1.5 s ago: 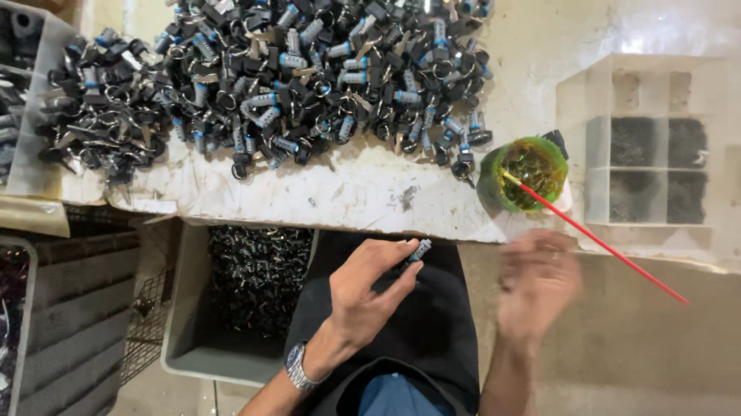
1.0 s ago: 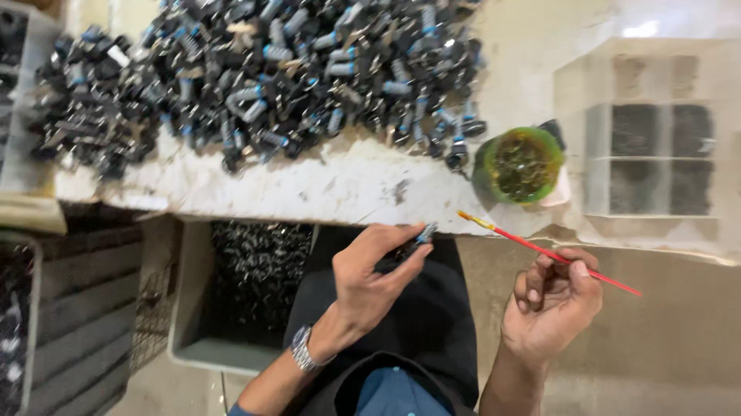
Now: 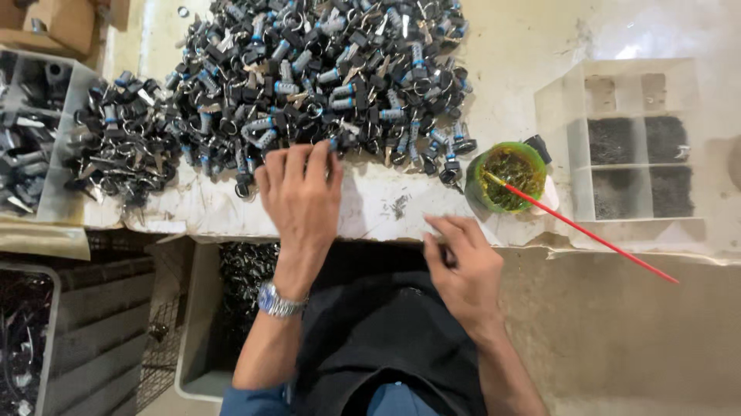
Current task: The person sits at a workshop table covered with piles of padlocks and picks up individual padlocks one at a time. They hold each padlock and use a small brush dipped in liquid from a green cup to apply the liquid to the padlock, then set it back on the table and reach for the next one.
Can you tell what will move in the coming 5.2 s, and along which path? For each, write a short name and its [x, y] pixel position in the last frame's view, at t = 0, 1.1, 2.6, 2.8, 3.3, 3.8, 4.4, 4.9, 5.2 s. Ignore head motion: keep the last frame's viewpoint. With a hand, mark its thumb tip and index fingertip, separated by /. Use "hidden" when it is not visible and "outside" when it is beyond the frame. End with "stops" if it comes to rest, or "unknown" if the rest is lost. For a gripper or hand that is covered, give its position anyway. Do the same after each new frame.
red-handled paintbrush: [580, 229] [580, 229] [597, 261] [532, 275] [567, 241] stops
gray and blue lock cylinder with keys: [329, 148] [371, 244] [413, 255] [413, 255] hidden hidden hidden hidden hidden
gray and blue lock cylinder with keys: hidden hidden hidden hidden hidden [314, 184] [387, 237] [415, 257] [419, 263]
left hand: [334, 153]/[324, 141] [371, 260]/[376, 237] [415, 267]/[408, 242] [416, 268]/[408, 242] [325, 250]/[310, 223] [319, 193]/[308, 178] [388, 248]/[389, 220] [408, 270]/[403, 250] [415, 271]/[407, 252]
right hand: [428, 237]/[431, 219] [438, 260]/[443, 250] [615, 272]/[591, 263] [563, 287]/[547, 278] [550, 239]/[539, 235] [410, 233]/[409, 205] [433, 239]/[434, 228] [429, 266]/[433, 258] [461, 256]/[469, 249]

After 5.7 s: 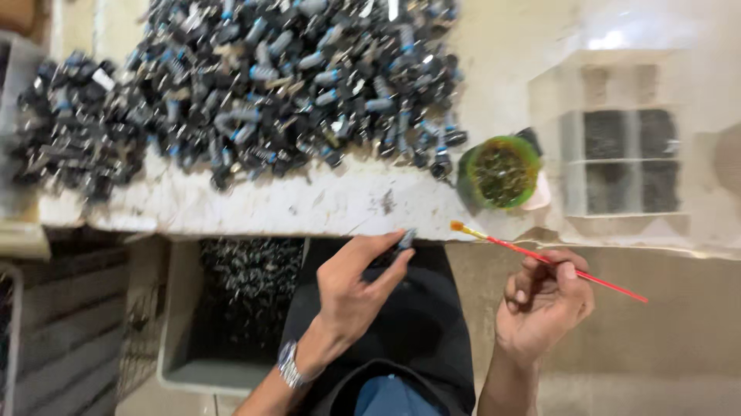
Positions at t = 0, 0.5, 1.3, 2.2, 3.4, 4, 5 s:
red-handled paintbrush: [549, 262] [579, 244] [568, 234] stops
gray and blue lock cylinder with keys: [402, 243] [356, 251] hidden hidden hidden hidden hidden
gray and blue lock cylinder with keys: hidden hidden [319, 189] [414, 266] hidden hidden hidden
gray and blue lock cylinder with keys: hidden hidden hidden hidden hidden [338, 192] [402, 271]
left hand: [407, 254]/[398, 231] [357, 261]/[344, 240] [319, 203]/[311, 175] [405, 278]/[402, 258] [364, 224]/[363, 204] [344, 202]/[335, 183] [395, 279]/[398, 265]
right hand: [575, 268]/[554, 260] [596, 246]/[579, 233] [408, 248]/[409, 220] [432, 260]/[444, 253] [530, 235]/[527, 232] [403, 242]/[408, 217] [443, 261]/[454, 255]

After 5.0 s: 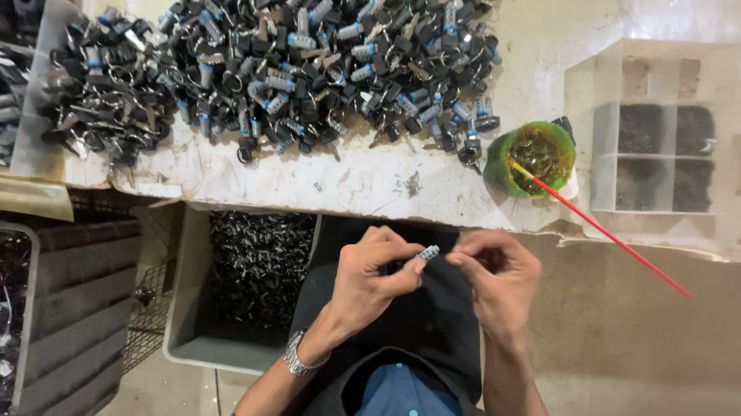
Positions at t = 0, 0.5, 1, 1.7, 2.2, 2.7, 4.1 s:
red-handled paintbrush: [600, 228] [599, 259] [619, 260] [602, 226] stops
gray and blue lock cylinder with keys: [425, 255] [418, 235] [404, 242] hidden hidden hidden hidden
gray and blue lock cylinder with keys: hidden hidden hidden [307, 155] [312, 174] [420, 234] [430, 240]
gray and blue lock cylinder with keys: hidden hidden hidden [335, 161] [300, 169] stops
left hand: [418, 263]/[421, 249] [411, 237]/[423, 236] [386, 242]/[394, 241] [321, 189]/[335, 163] [337, 181]/[333, 161] [415, 246]/[411, 219] [432, 248]/[427, 229]
right hand: [466, 248]/[478, 243] [605, 257]/[575, 248] [619, 254]/[588, 245] [438, 225]/[440, 205] [449, 207]/[451, 196] [443, 246]/[449, 237] [451, 239]/[454, 231]

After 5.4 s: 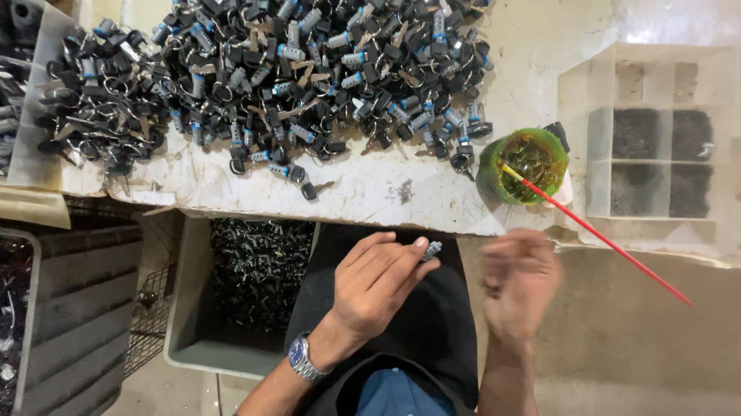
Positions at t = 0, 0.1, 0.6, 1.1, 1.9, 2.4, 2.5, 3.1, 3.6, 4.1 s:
red-handled paintbrush: [595, 233] [595, 233] [556, 261] [627, 244] [623, 241] [602, 232] [616, 236] [629, 237] [623, 206] [543, 177]
gray and blue lock cylinder with keys: [430, 251] [425, 242] [433, 242] [372, 242] hidden hidden hidden hidden hidden hidden
left hand: [428, 260]/[422, 239] [425, 255]/[421, 232] [432, 254]/[424, 229] [370, 258]/[360, 238] [342, 245]/[345, 229] [345, 247]/[350, 234] [346, 247]/[352, 234] [341, 247]/[347, 233] [335, 247]/[339, 233] [290, 243]/[285, 228]
right hand: [512, 244]/[518, 238] [592, 256]/[589, 238] [613, 285]/[588, 270] [679, 283]/[647, 260] [652, 271]/[642, 256] [632, 264]/[624, 244] [645, 269]/[635, 249] [665, 272]/[648, 253] [652, 220]/[632, 210] [589, 193]/[540, 165]

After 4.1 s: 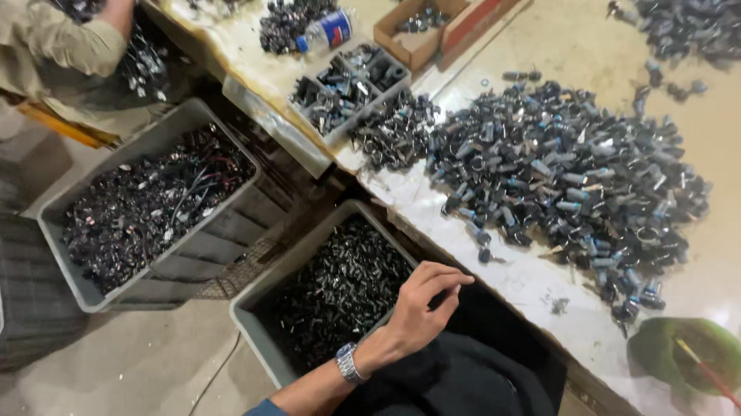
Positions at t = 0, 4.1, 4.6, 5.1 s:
dark gray cloth: hidden hidden outside [689, 252]
right hand: outside/[722, 375] outside outside unknown

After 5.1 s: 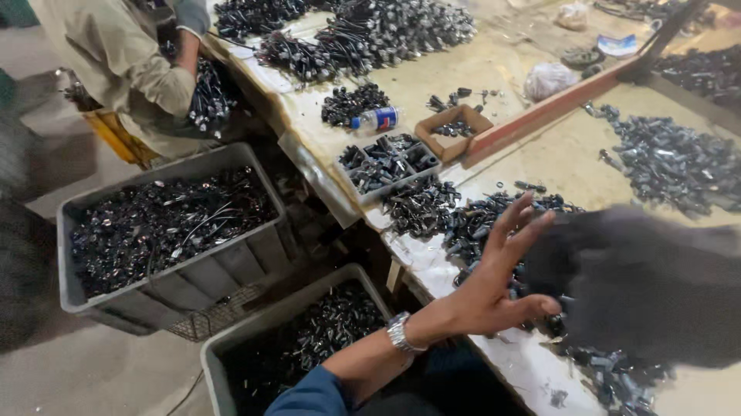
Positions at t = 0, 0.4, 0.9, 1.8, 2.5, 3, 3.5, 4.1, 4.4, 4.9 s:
dark gray cloth: [672, 371] [478, 307] [472, 309] [555, 362] [451, 204] stops
gray and blue lock cylinder with keys: [496, 324] [496, 324] [496, 324] [496, 324] [496, 324] [500, 325] outside outside outside outside
left hand: [549, 306]/[539, 236] [465, 321]/[457, 282] [490, 338]/[495, 305] [503, 349]/[525, 322] [480, 241]/[493, 238] [501, 332]/[511, 315] outside outside outside outside

